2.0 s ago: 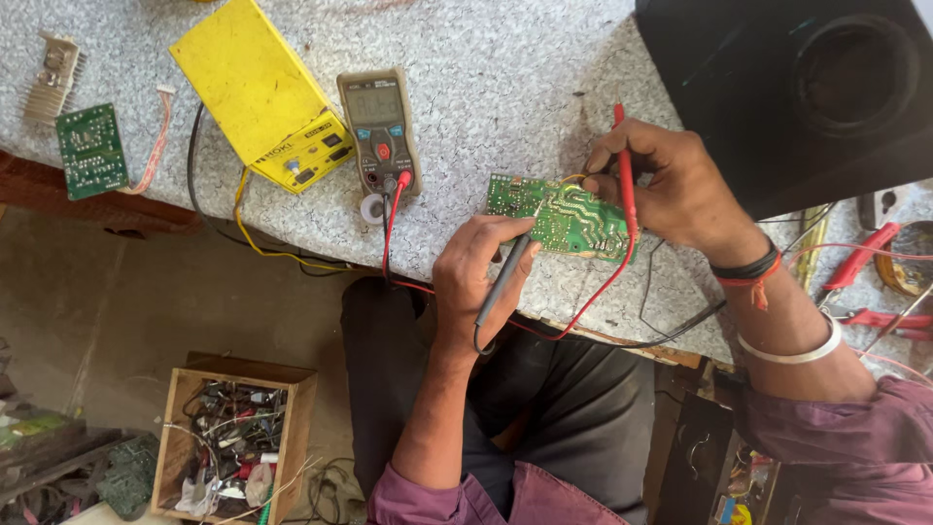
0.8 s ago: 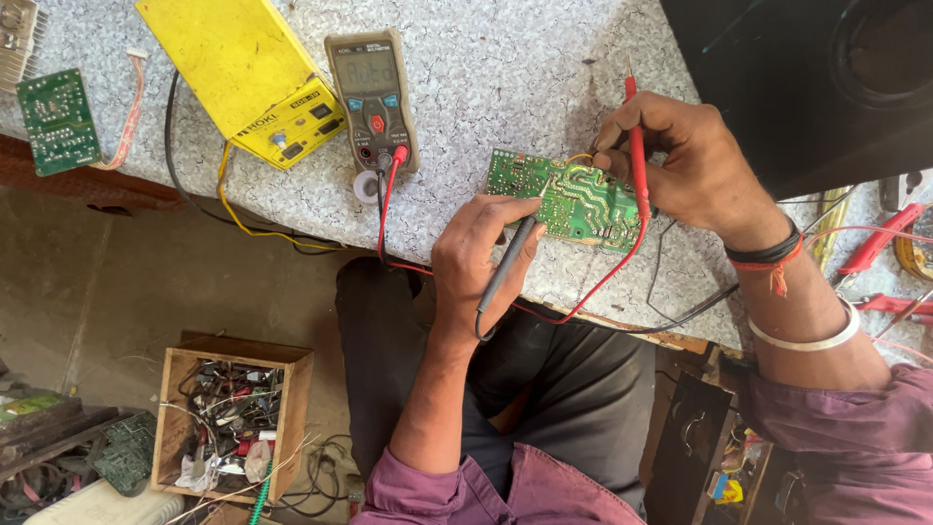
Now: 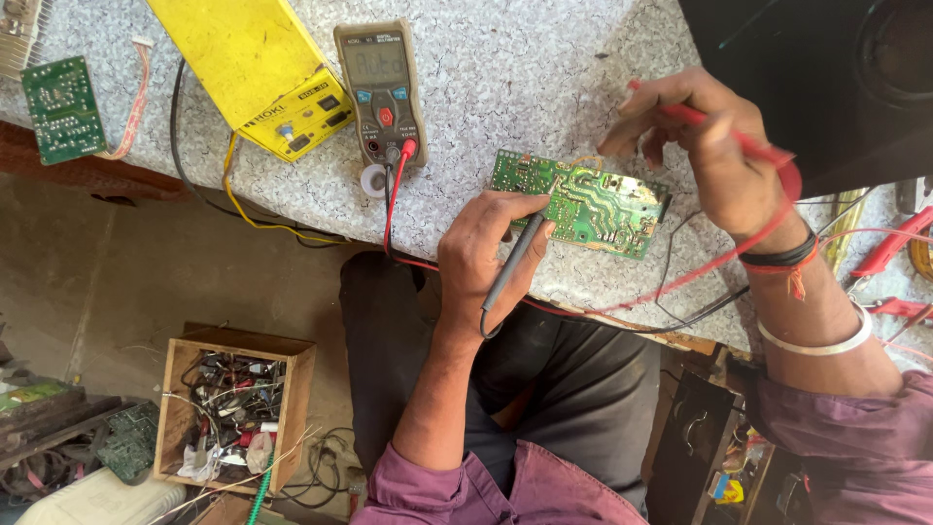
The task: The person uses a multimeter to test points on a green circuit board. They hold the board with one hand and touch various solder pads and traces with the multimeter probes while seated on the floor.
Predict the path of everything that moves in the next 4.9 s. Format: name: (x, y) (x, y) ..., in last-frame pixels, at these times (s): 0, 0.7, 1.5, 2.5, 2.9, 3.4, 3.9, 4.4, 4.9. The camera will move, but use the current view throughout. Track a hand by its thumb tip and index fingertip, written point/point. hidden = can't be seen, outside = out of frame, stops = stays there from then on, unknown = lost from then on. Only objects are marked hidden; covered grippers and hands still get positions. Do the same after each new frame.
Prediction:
red multimeter probe: (717, 130) (684, 157) (685, 156) (680, 158) (680, 157) (678, 157) (678, 156) stops
right hand: (711, 131)/(638, 114) (634, 161)/(616, 160) stops

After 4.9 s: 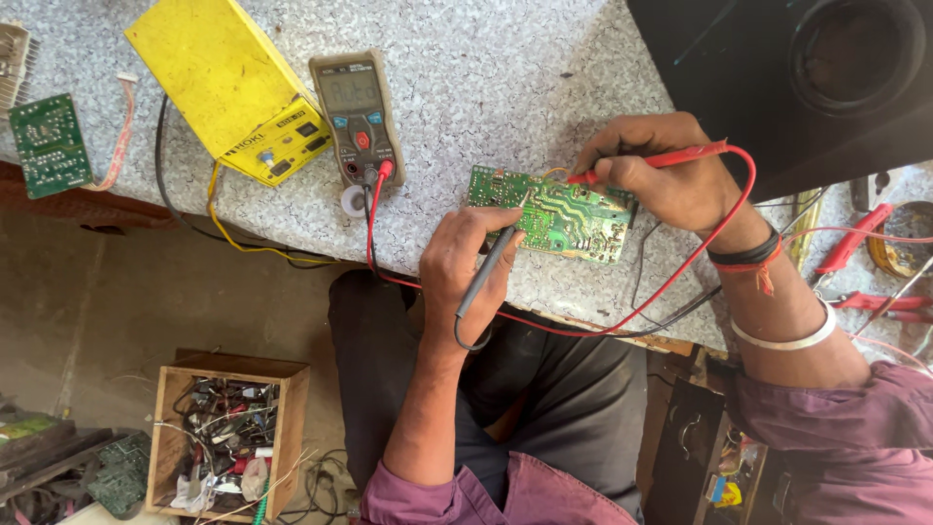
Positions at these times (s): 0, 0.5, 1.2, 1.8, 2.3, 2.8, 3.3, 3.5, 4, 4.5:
red multimeter probe: (652, 162) (644, 173) (646, 168) (649, 171) (650, 170) (652, 170) (648, 161) (704, 125) (637, 171) (636, 177)
right hand: (606, 170)/(588, 168) (605, 185)/(579, 187) (588, 189)/(580, 174) (591, 195)/(586, 180) (593, 196)/(586, 182) (590, 191)/(587, 179) (595, 180)/(588, 161) (635, 112)/(631, 109) (584, 182)/(576, 165) (584, 183)/(574, 167)

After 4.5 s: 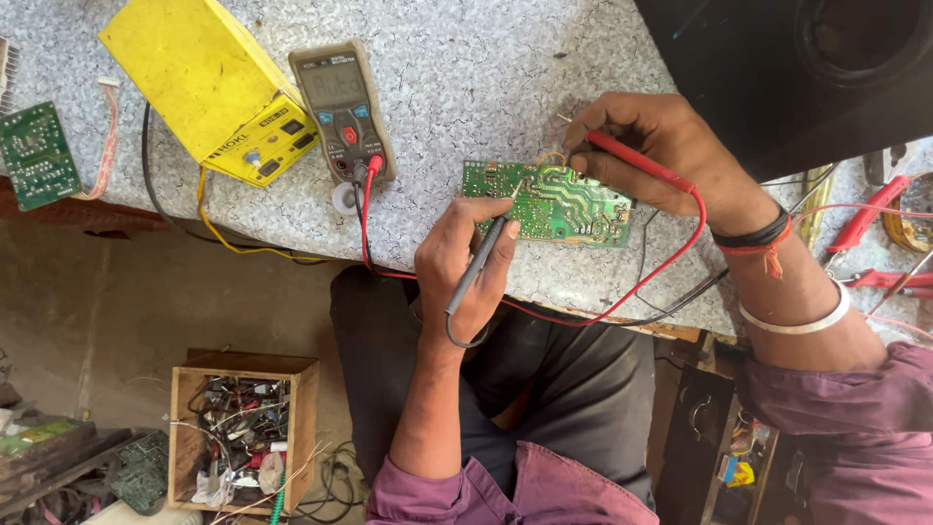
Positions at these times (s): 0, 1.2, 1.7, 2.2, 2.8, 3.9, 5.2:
large green circuit board: (547, 203) (511, 174) (512, 174) (508, 168) (509, 166) (509, 174) (514, 176)
red multimeter probe: (637, 159) (629, 145) (663, 161) (651, 165) (651, 164) (651, 171) (658, 146)
left hand: (517, 220)/(502, 202) (538, 248)/(532, 225) (540, 243)/(530, 222) (539, 242)/(528, 221) (538, 241)/(529, 222) (535, 241)/(528, 221) (527, 236)/(518, 217)
right hand: (582, 168)/(572, 151) (582, 165)/(565, 120) (587, 190)/(590, 178) (585, 199)/(586, 190) (583, 198)/(585, 188) (582, 202)/(590, 192) (594, 158)/(584, 125)

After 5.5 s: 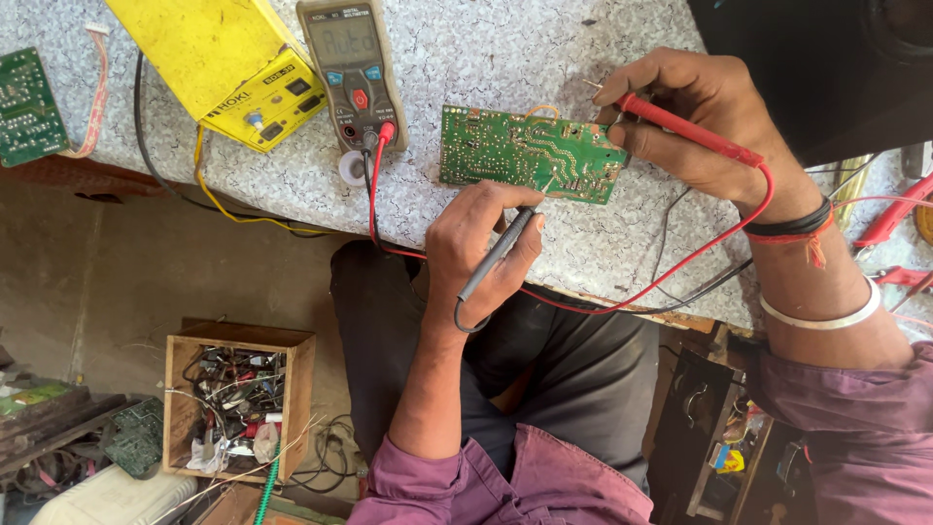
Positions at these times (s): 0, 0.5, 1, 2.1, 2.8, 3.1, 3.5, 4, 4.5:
red multimeter probe: (687, 128) (683, 129) (686, 127) (683, 150) (691, 146) (709, 117) (684, 101) (661, 133) (664, 133)
right hand: (615, 139)/(605, 103) (613, 136)/(604, 102) (613, 133)/(602, 97) (613, 185)/(618, 167) (614, 179)/(627, 166) (628, 124)/(643, 117) (623, 92)/(606, 72) (607, 141)/(590, 103) (616, 137)/(600, 98)

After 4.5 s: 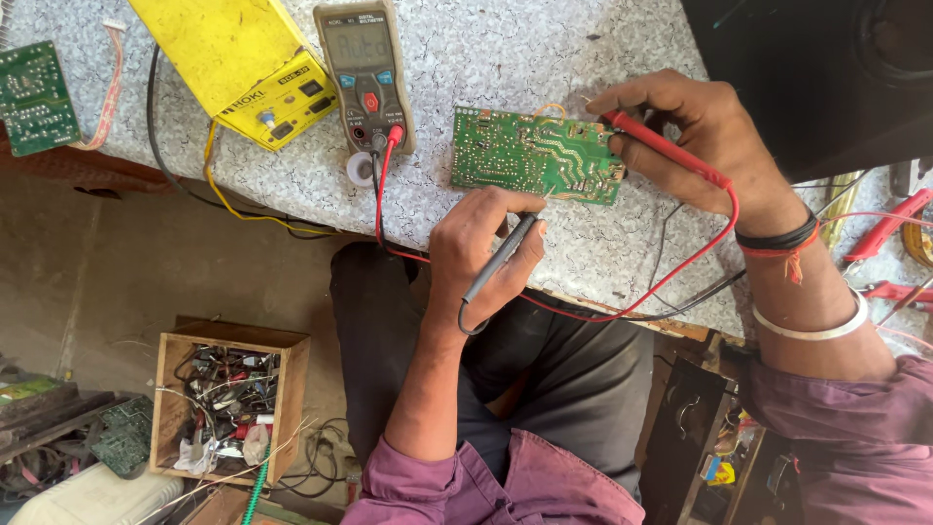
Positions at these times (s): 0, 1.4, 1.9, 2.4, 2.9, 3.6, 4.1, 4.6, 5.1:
red multimeter probe: (663, 146) (665, 144) (717, 132) (689, 156) (685, 159) (684, 158) (681, 160) stops
right hand: (617, 148)/(602, 110) (611, 148)/(597, 106) (625, 118)/(614, 111) (616, 194)/(614, 185) (610, 196)/(610, 181) stops

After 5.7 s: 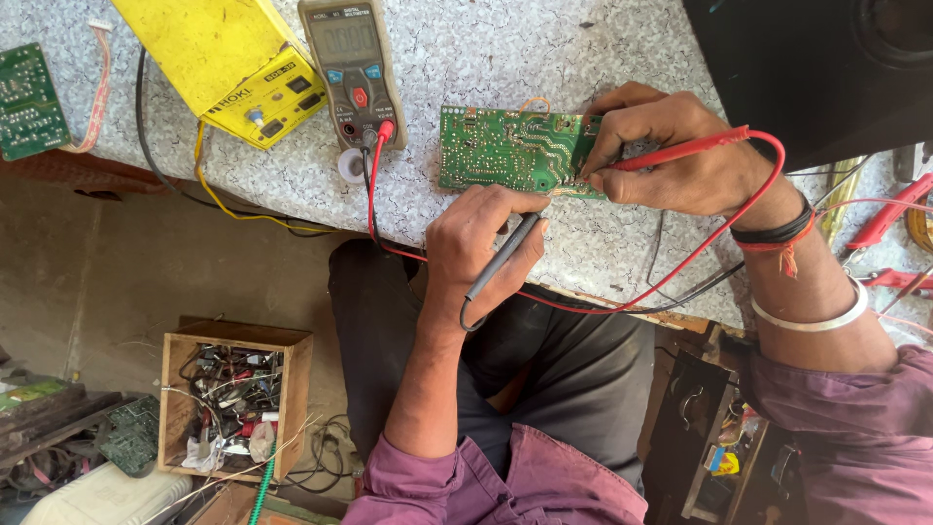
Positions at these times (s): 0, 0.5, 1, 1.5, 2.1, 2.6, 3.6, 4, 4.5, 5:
red multimeter probe: (666, 155) (669, 153) (668, 153) (668, 146) (669, 141) (683, 144) (695, 130) (685, 135) (670, 142) (665, 148)
right hand: (602, 187)/(598, 178) (601, 188)/(600, 176) (600, 188)/(599, 176) (598, 177)/(596, 163) (599, 165)/(597, 149) (604, 182)/(610, 172) (608, 155)/(611, 145) (605, 156)/(606, 144) (597, 160)/(593, 140) (594, 172)/(589, 152)

